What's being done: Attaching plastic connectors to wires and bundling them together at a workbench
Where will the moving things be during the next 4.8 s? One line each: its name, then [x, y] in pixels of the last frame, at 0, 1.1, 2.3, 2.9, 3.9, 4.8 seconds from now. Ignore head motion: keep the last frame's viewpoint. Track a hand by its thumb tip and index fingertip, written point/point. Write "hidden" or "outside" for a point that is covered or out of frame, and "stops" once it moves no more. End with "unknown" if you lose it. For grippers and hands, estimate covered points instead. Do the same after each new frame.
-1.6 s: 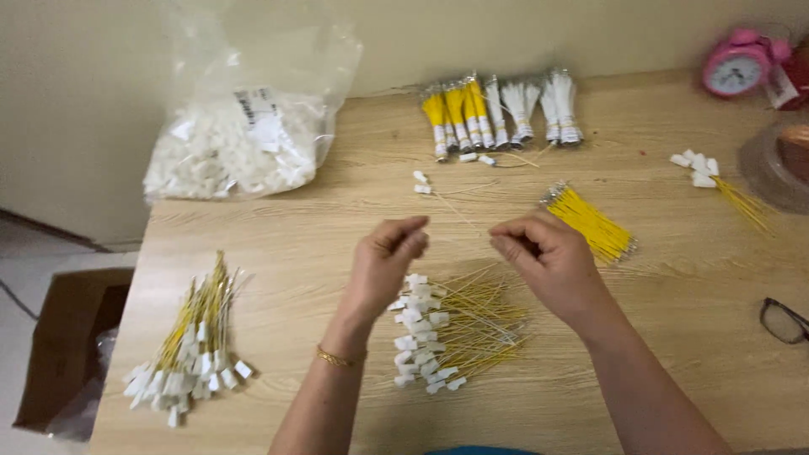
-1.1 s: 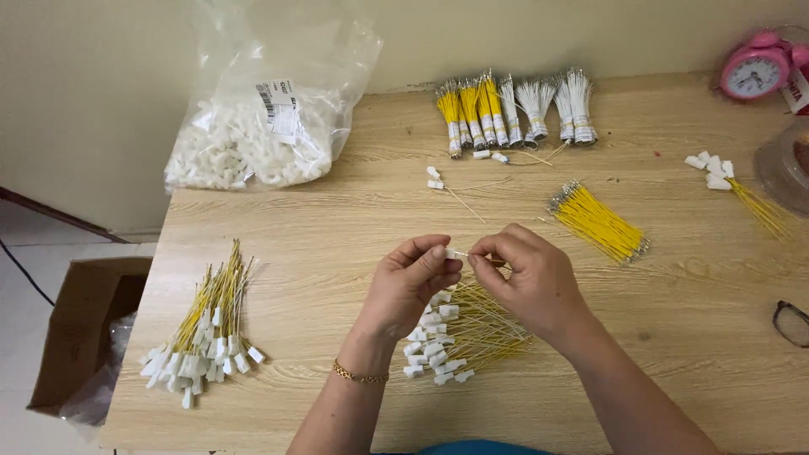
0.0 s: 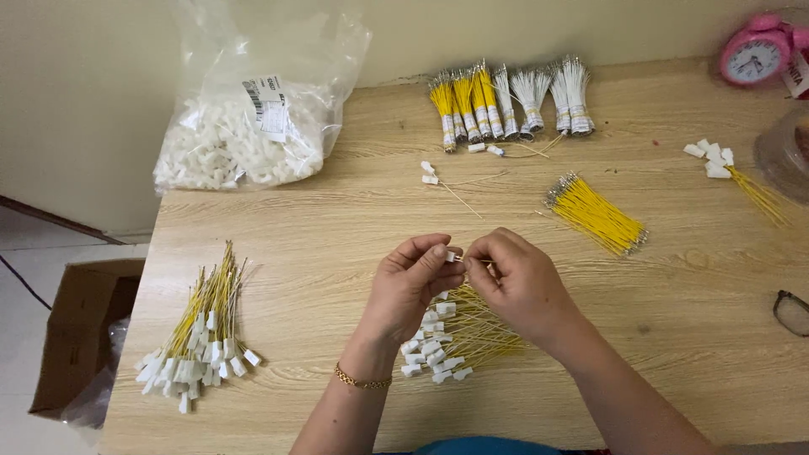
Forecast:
white connector with white wire: [427, 167] [427, 167] [437, 232] [446, 249] [456, 252] [455, 259]
single yellow wire: hidden hidden [493, 237] [487, 251] [482, 253] [467, 260]
left hand: [440, 249]/[447, 239] [419, 202]/[414, 187] [435, 233]/[437, 224] [431, 242]/[443, 235] [446, 255]/[453, 240] [448, 256]/[453, 248]
right hand: [469, 260]/[470, 261] [556, 219]/[562, 215] [488, 241]/[483, 237] [482, 245]/[478, 252] [481, 250]/[478, 256] [465, 259]/[473, 263]

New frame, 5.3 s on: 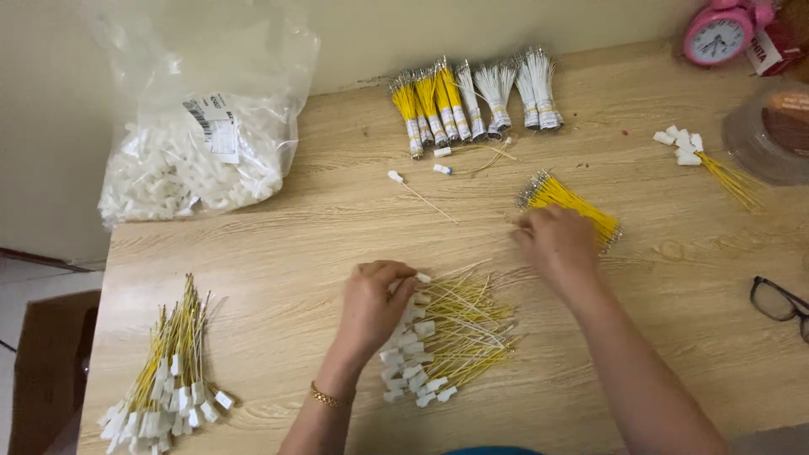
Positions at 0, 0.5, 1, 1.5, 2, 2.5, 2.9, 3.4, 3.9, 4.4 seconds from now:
white connector with white wire: [396, 176] [391, 174] [394, 210] [407, 270] [413, 282] [419, 281] [420, 277] [427, 279] [430, 277] [421, 283]
single yellow wire: hidden hidden [511, 211] [464, 269] [462, 276] [467, 273] [465, 278] [462, 282] [455, 278] [440, 278]
left hand: [415, 281]/[419, 275] [396, 186]/[400, 175] [404, 218]/[401, 203] [407, 271]/[409, 253] [408, 279]/[409, 256] [412, 277]/[413, 257] [410, 272]/[411, 255] [418, 274]/[417, 260] [421, 272]/[420, 262] [419, 268]/[416, 258]
right hand: [517, 236]/[522, 228] [542, 221]/[547, 219] [507, 214]/[500, 204] [451, 269]/[446, 263] [452, 277]/[446, 275] [451, 275]/[447, 273] [453, 281]/[451, 278] [443, 283]/[445, 283] [448, 278]/[449, 276] [439, 273]/[437, 270]

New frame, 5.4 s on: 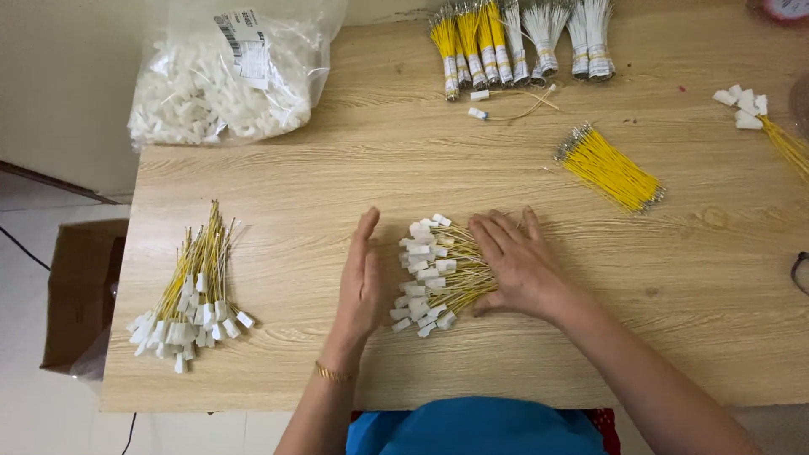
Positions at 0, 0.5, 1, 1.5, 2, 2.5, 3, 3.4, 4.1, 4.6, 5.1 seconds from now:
pile of yellow and white wires with white connectors: [455, 272] [451, 278] [428, 283] [407, 286] [254, 318] [237, 284] [242, 279] stops
bundle of yellow wires with metal tips: [611, 168] [611, 168] [611, 168] [611, 168] [611, 168] [611, 168] [617, 180] [592, 169] [584, 164] [613, 175] [574, 254]
left hand: [371, 252]/[376, 211] [366, 280]/[359, 238] [401, 300]/[381, 264] [344, 304]/[338, 279] [184, 408]/[165, 373] [232, 350]/[190, 341] [325, 311]/[295, 286] [504, 271]/[500, 240] [572, 214]/[542, 200] [564, 203]/[536, 191] [549, 227]/[563, 215]
right hand: [477, 323]/[469, 230] [474, 320]/[467, 234] [463, 282]/[465, 279] [445, 293]/[450, 277] [254, 286]/[260, 286] [231, 259]/[222, 262] [537, 197]/[563, 143] [600, 187]/[605, 175] [591, 178]/[593, 178] [600, 184]/[600, 184] [543, 251]/[551, 260]

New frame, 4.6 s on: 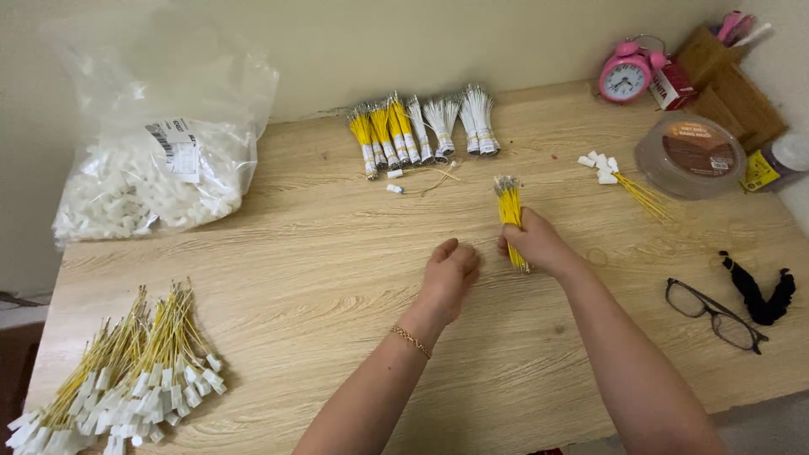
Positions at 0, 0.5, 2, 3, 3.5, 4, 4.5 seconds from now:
bundle of yellow wires with metal tips: [512, 225] [485, 297] [457, 296] [390, 309] [410, 310] [384, 297] [399, 304]
thin rubber band: [595, 257] [595, 257] [595, 263] [466, 287] [460, 288] [482, 281] [419, 292]
left hand: [473, 252]/[453, 244] [458, 275]/[467, 263] [462, 298]/[469, 318] [409, 297]/[418, 311] [417, 319]/[415, 303] [395, 280]/[407, 285] [389, 308]/[390, 303]
right hand: [497, 233]/[501, 234] [452, 297]/[462, 304] [594, 259]/[601, 266] [474, 275]/[469, 283] [472, 270]/[439, 247] [480, 271]/[456, 239] [412, 310]/[399, 285]

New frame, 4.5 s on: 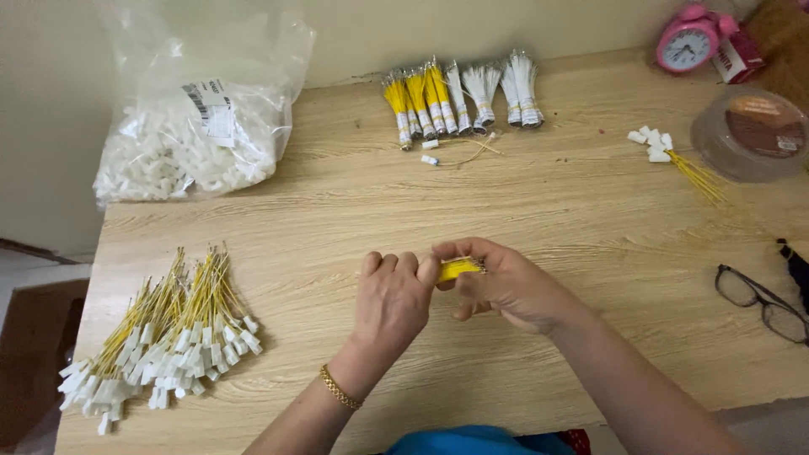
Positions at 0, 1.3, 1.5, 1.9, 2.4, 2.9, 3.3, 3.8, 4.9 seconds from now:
bundle of yellow wires with metal tips: [442, 272] [460, 269] [496, 259] [683, 152] [652, 148] [626, 72] [623, 62] [627, 72] [627, 72]
small bunch of yellow wires with white connectors: [671, 157] [671, 157] [671, 157] [671, 157] [646, 144] [617, 72] stops
paper-wrapped bundle of white wires: [527, 91] [527, 91] [527, 91] [527, 91] [527, 91] [527, 91] [527, 91] [525, 77] [477, 143]
left hand: [424, 277]/[425, 273] [454, 273]/[447, 266] [483, 280]/[491, 233] [423, 298]/[414, 256] [419, 289]/[412, 263] [414, 294]/[414, 285] [422, 282]/[415, 262] [417, 282]/[410, 262] [406, 274]/[394, 244]
right hand: [454, 278]/[437, 255] [456, 270]/[459, 248] [500, 268]/[503, 252] [692, 171]/[703, 161] [673, 161]/[665, 154] [638, 80]/[631, 73] [617, 81]/[624, 56] [515, 90]/[526, 78] [496, 174]/[491, 176]

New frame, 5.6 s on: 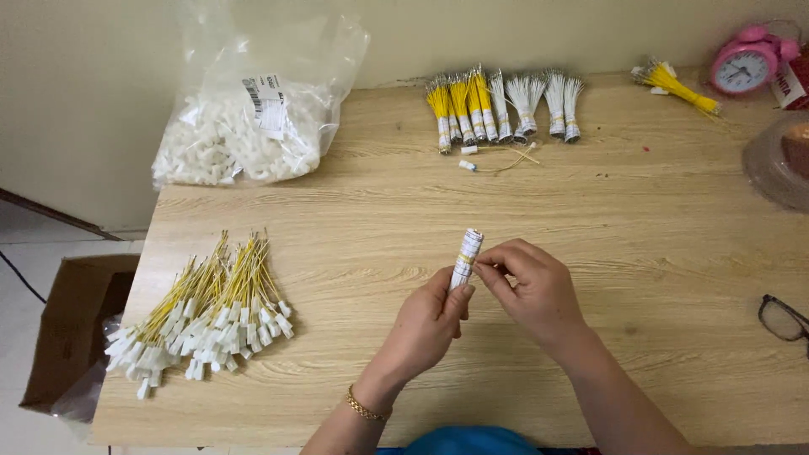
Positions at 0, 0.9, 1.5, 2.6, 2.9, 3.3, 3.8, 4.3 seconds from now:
paper-wrapped bundle of white wires: [461, 270] [460, 275] [465, 305] [470, 304] [466, 294] [430, 282] [449, 299] [470, 298]
yellow rubber band: [466, 259] [470, 262] [485, 286] [496, 280] [478, 291] [533, 257] [706, 234] hidden
left hand: [469, 288]/[474, 291] [468, 288]/[474, 293] [467, 322]/[471, 303] [473, 321]/[477, 320] [469, 312]/[465, 290] [433, 297]/[433, 305] [452, 312]/[462, 301] [477, 289]/[498, 297]
right hand: [477, 267]/[478, 263] [489, 278]/[496, 282] [504, 265]/[503, 275] [499, 274]/[495, 274] [491, 303]/[477, 294] [539, 264]/[534, 260] [702, 234]/[700, 238] [587, 255]/[586, 249]

